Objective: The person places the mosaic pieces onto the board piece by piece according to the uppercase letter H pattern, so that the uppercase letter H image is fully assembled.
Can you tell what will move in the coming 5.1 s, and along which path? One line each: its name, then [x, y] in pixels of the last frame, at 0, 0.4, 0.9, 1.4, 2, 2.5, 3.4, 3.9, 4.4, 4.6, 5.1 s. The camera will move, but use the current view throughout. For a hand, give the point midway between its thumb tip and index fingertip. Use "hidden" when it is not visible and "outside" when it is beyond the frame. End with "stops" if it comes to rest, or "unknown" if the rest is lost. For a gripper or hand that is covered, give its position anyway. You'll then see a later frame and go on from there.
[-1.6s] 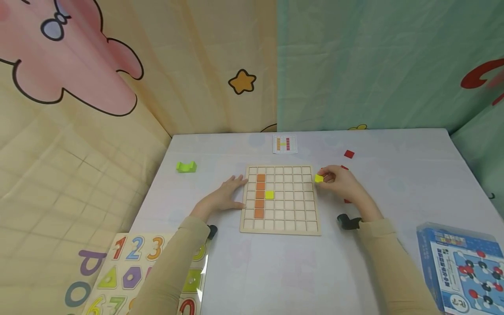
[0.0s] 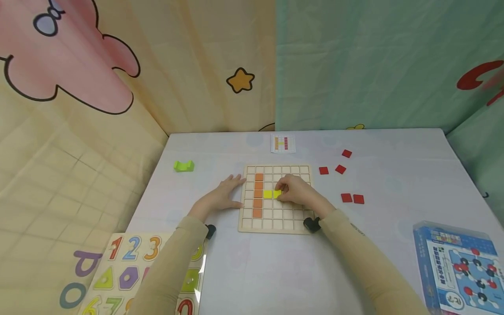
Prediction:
red square tile: [323, 171] [323, 171] [323, 171] [323, 171] [323, 171] [325, 169] [303, 170] [288, 177] stops
right hand: [276, 196] [276, 197] [280, 189] [317, 165] [325, 166] [322, 171] [303, 169] [286, 176] [285, 177] [285, 177] [297, 173]

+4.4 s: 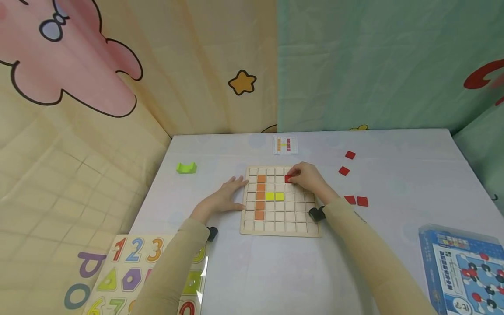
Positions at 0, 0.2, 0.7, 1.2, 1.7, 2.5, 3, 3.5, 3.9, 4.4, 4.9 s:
red square tile: [344, 171] [344, 171] [344, 171] [344, 171] [344, 171] [344, 169] [343, 169] [335, 167] [314, 170] [290, 186] [289, 187]
right hand: [287, 178] [288, 178] [299, 174] [333, 165] [345, 164] [343, 170] [343, 171] [337, 167] [315, 171] [291, 184] [289, 186]

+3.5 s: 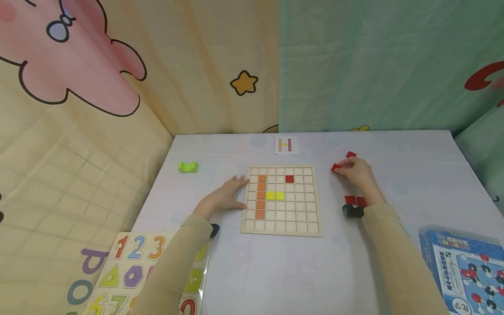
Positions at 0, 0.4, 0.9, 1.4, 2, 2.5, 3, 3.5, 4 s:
red square tile: [335, 167] [315, 170] [291, 186] stops
right hand: [338, 168] [316, 171] [292, 184] [290, 186] [290, 186] [313, 179] [342, 183] [346, 197] [346, 202]

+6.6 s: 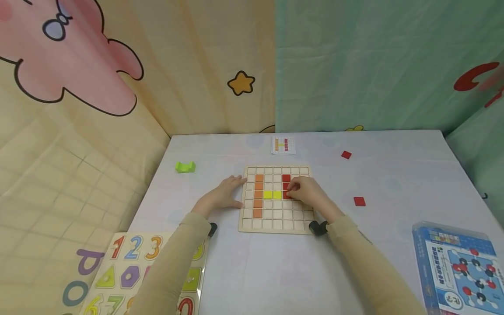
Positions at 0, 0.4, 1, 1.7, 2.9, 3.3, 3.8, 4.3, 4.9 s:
red square tile: [359, 201] [359, 201] [359, 201] [361, 200] [299, 195] [287, 201] stops
right hand: [287, 193] [316, 186] [353, 195] [358, 202] [299, 196] [286, 201] [286, 204] [286, 204] [315, 165]

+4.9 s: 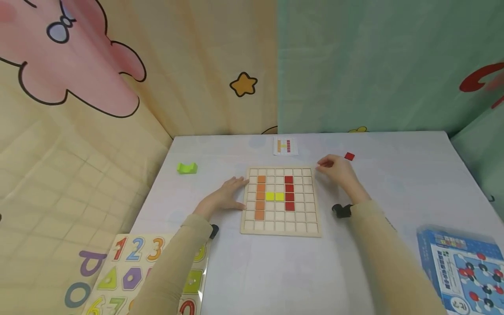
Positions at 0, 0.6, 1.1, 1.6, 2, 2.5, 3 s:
red square tile: [350, 157] [350, 157] [349, 157] [348, 158] [328, 162] [296, 194] [289, 213]
right hand: [317, 167] [352, 155] [351, 160] [351, 159] [331, 163] [297, 195] [292, 212]

